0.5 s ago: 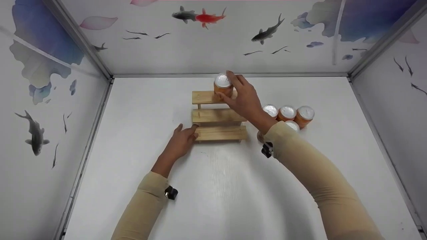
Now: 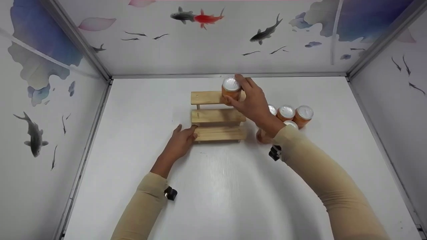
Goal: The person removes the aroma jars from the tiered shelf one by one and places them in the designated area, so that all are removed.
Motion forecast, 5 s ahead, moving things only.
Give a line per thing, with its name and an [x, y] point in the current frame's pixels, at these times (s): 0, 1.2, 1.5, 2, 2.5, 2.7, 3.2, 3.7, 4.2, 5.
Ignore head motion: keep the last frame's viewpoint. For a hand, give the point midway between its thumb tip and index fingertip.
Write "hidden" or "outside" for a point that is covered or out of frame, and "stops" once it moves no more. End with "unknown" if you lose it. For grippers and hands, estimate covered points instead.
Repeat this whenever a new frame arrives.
orange jar with silver lid: [231, 90] [249, 94] [254, 97] [262, 99] [268, 101] [271, 102] [276, 104] [282, 106] [289, 108] [302, 111]
right hand: [233, 87] [252, 92] [257, 94] [265, 97] [271, 98] [274, 100] [280, 101] [286, 103] [291, 105] [305, 109]

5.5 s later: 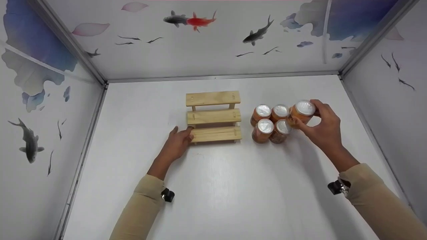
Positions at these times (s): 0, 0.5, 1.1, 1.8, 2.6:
orange jar with silver lid: [302, 113] [305, 116] [308, 119] [304, 125] [300, 131]
right hand: [304, 112] [308, 115] [311, 118] [307, 123] [301, 129]

